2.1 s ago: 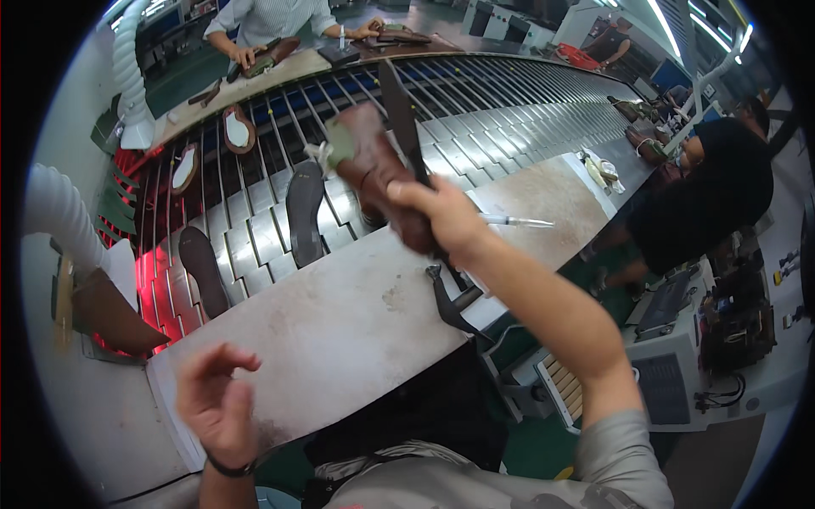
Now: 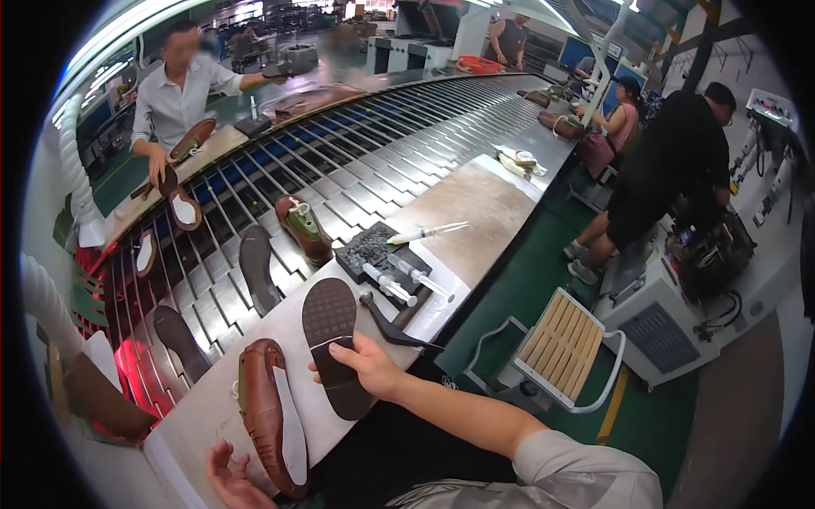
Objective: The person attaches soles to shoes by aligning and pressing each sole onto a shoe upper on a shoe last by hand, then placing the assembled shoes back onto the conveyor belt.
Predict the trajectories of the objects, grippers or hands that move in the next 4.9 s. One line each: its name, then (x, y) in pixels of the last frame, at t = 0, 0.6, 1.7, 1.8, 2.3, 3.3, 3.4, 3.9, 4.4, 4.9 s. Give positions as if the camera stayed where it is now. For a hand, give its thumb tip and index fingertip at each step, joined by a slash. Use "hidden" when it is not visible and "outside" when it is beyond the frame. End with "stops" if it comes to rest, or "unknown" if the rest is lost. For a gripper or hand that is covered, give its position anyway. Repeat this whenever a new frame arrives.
brown leather shoe on green last: (270, 414) (240, 419) (314, 420) (308, 418) (306, 415) (306, 420) (304, 420) (288, 400) (298, 405) (307, 405)
dark brown shoe sole: (336, 346) (330, 347) (317, 349) stops
clear plastic syringe: (420, 276) (420, 276) (420, 276) (420, 276) (420, 266) (398, 239) (350, 188) (229, 162) (218, 160) (214, 161)
left hand: (207, 463)/(220, 439) (262, 483)/(224, 465) (364, 479)/(362, 455) (364, 477)/(365, 452) (361, 477)/(362, 450) (360, 479)/(361, 455) (360, 481)/(360, 456) (338, 460)/(341, 435) (341, 471)/(346, 446) (347, 476)/(350, 448)
right hand: (330, 345)/(319, 344) (327, 343)/(313, 340) (421, 280)/(422, 261) (426, 282)/(425, 262) (433, 278)/(431, 256) (421, 244)/(422, 230) (372, 197)/(370, 181) (245, 166)/(242, 161) (233, 164)/(228, 163) (229, 166)/(224, 164)

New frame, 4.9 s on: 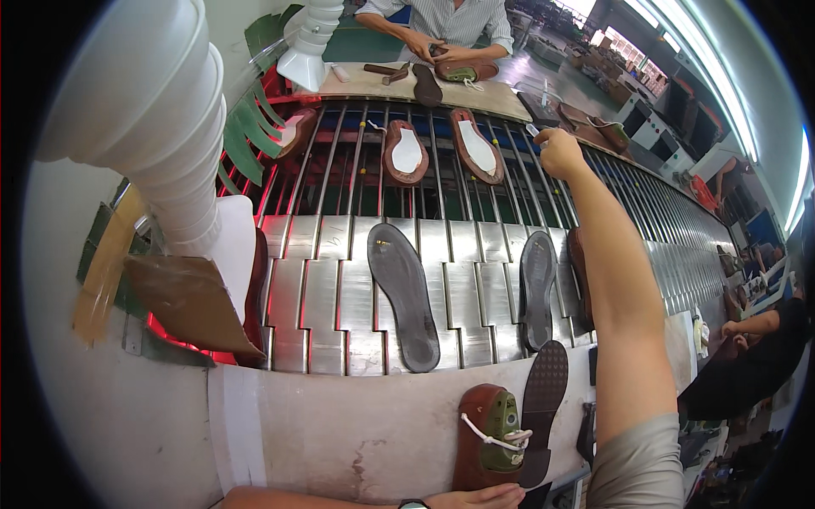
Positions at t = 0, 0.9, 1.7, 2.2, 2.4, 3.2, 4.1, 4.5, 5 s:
brown leather shoe on green last: (489, 445) (471, 435) (466, 441) (503, 507) outside outside outside outside outside
dark brown shoe sole: (541, 410) (541, 410) (541, 410) (523, 408) (491, 433) (508, 497) outside outside outside
clear plastic syringe: (534, 131) (620, 289) (629, 389) (640, 418) stops
left hand: outside/(513, 505) outside/(498, 503) (454, 508)/(490, 503) outside (479, 499)/(480, 442) outside/(477, 451) outside outside outside
right hand: (545, 151)/(536, 141) (632, 309)/(622, 298) (635, 406)/(630, 397) (493, 482)/(518, 453) (485, 497)/(507, 479) outside outside stops

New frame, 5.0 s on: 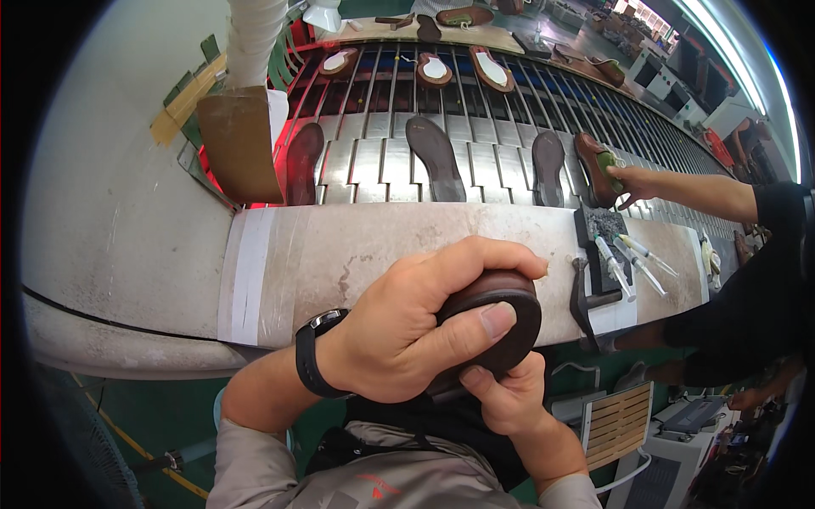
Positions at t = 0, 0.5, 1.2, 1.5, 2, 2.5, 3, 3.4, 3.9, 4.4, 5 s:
brown leather shoe on green last: (490, 285) (508, 268) (523, 252) (528, 243) (534, 258) (541, 272) (491, 295) (377, 310) (385, 333) (395, 351) (433, 303)
dark brown shoe sole: (497, 341) (499, 287) (556, 274) (562, 269) (574, 279) (578, 294) (529, 340) (357, 346) (378, 369) (389, 394) (442, 331)
left hand: (497, 315)/(528, 267) (526, 182)/(532, 189) (529, 304)/(527, 204) (528, 296)/(526, 203) (543, 298)/(533, 228) (560, 328)/(538, 232) (506, 317)/(515, 283) (243, 285)/(315, 265) (229, 354)/(298, 326) (244, 403)/(316, 382) (388, 368)/(374, 323)
right hand: (464, 367)/(453, 344) (488, 335)/(476, 304) (534, 309)/(527, 273) (533, 305)/(531, 272) (521, 336)/(526, 294) (503, 358)/(510, 320) (465, 371)/(470, 343) (404, 368)/(420, 357) (393, 374)/(427, 375) (419, 393)/(447, 389) (449, 324)/(474, 310)

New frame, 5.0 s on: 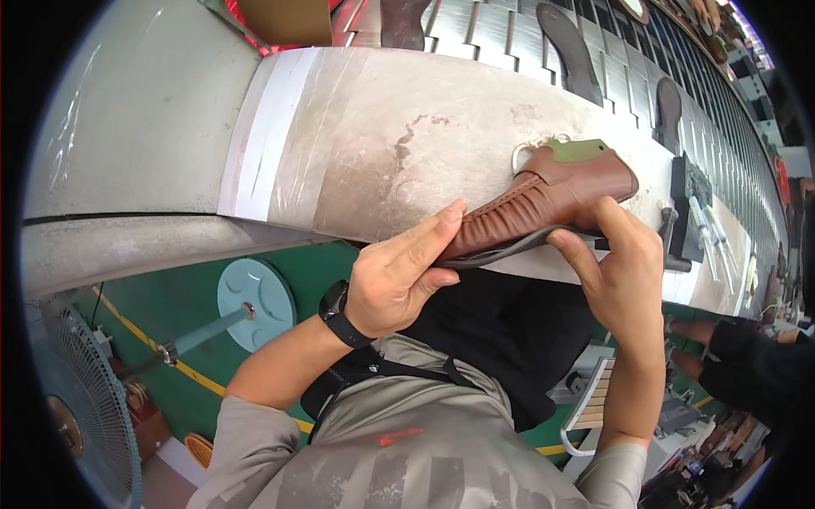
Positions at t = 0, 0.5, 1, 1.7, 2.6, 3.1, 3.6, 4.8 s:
brown leather shoe on green last: (541, 204) (547, 201) (551, 197) (549, 195) (551, 193) (714, 175) (692, 194) (638, 315)
dark brown shoe sole: (535, 241) (538, 238) (538, 237) (539, 233) (600, 243) (680, 230) (698, 241) (638, 374)
left hand: (461, 275)/(460, 211) (475, 260)/(479, 210) (489, 252)/(490, 208) (508, 237)/(492, 206) (630, 189)/(627, 157) (711, 278)/(730, 116) (680, 309)/(752, 156) (627, 397)/(720, 312)
right hand: (551, 236)/(583, 228) (554, 234)/(583, 225) (551, 233)/(580, 231) (546, 236)/(578, 235) (649, 252)/(666, 237) (613, 233)/(714, 179) (623, 234)/(720, 200) (577, 339)/(685, 275)

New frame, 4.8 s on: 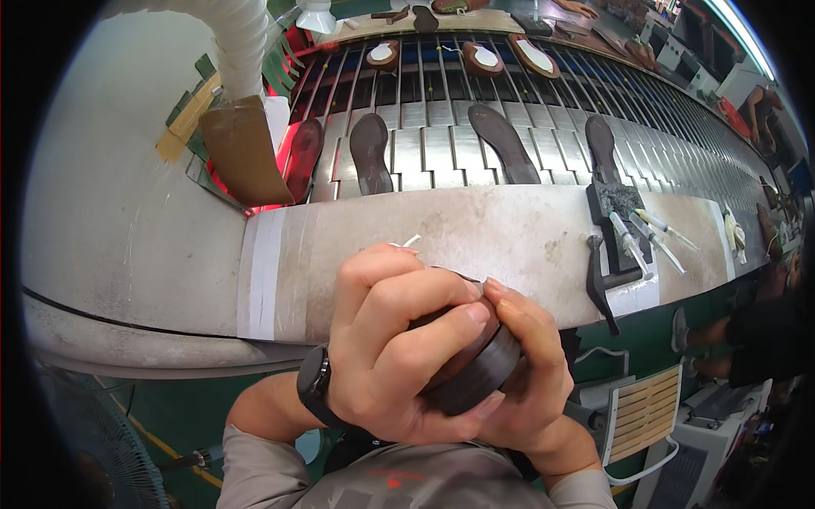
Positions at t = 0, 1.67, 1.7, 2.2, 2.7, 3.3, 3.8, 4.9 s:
brown leather shoe on green last: (458, 337) (466, 290) (466, 291) (468, 291) (474, 288) (483, 296) (479, 296) (472, 292)
dark brown shoe sole: (481, 375) (463, 324) (463, 324) (476, 313) (486, 311) (495, 323) (489, 321) (478, 317)
left hand: (500, 398)/(479, 314) (454, 355)/(452, 311) (454, 355)/(452, 311) (455, 350)/(449, 308) (453, 355)/(448, 317) (463, 380)/(463, 336) (460, 368)/(458, 321) (460, 354)/(454, 311)
right hand: (445, 366)/(505, 299) (454, 341)/(489, 315) (454, 341)/(489, 314) (511, 315)/(517, 245) (543, 251)/(532, 231) (520, 255)/(551, 219) (506, 264)/(540, 223) (492, 324)/(492, 245)

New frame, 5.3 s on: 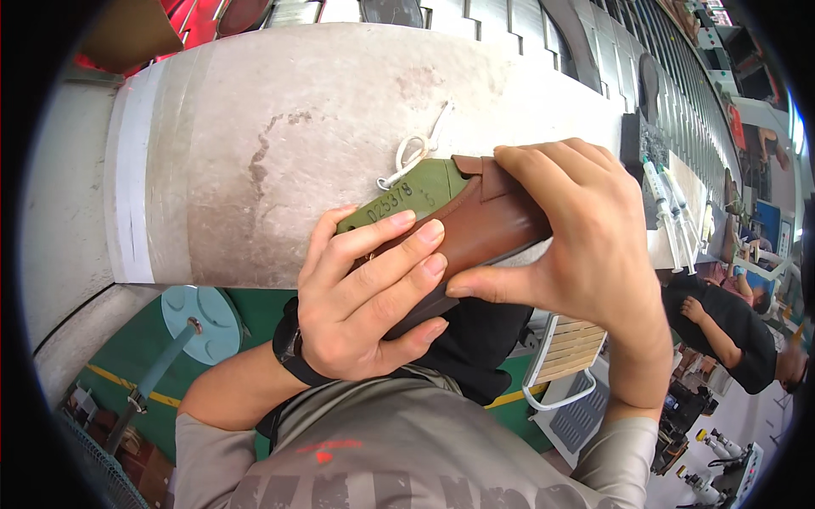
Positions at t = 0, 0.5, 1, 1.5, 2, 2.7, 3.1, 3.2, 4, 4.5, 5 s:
brown leather shoe on green last: (471, 223) (460, 203) (497, 229) (501, 232) (507, 249) (507, 256) (502, 263) (501, 255) (486, 270) (484, 296) (485, 293)
dark brown shoe sole: (465, 277) (508, 204) (539, 230) (544, 234) (549, 254) (547, 263) (540, 273) (540, 267) (527, 282) (520, 301) (520, 298)
left hand: (434, 322)/(439, 258) (463, 23)/(448, 86) (531, 70)/(486, 113) (537, 73)/(488, 109) (551, 109)/(520, 139) (543, 114)/(515, 138) (537, 121)/(514, 129) (558, 114)/(521, 128) (552, 120)/(524, 146) (567, 170)/(520, 178) (573, 172)/(523, 171)
right hand: (463, 283)/(509, 157) (543, 136)/(512, 174) (527, 151)/(523, 131) (524, 165)/(534, 138) (583, 63)/(514, 108) (560, 65)/(542, 114) (575, 75)/(526, 93) (595, 85)/(542, 95) (535, 279)/(513, 250) (527, 308)/(458, 284) (520, 337)/(459, 273)

